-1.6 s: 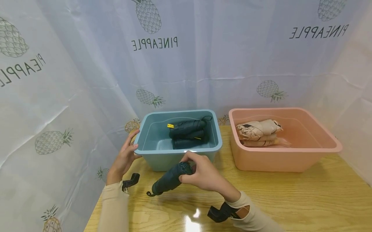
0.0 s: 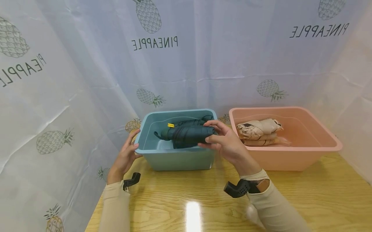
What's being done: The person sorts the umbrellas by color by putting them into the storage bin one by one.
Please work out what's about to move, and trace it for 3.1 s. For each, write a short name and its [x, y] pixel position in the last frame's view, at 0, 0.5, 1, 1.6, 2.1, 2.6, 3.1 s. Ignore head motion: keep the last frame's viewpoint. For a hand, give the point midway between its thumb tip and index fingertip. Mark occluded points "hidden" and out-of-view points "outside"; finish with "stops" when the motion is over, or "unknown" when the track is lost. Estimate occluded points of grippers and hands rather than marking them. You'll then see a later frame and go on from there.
dark green folded umbrella: [188, 134] [186, 127] [179, 129] [183, 136] [185, 139] [190, 140] [190, 142]
right hand: [206, 134] [197, 122] [183, 122] [183, 128] [184, 131] [190, 129] [192, 125]

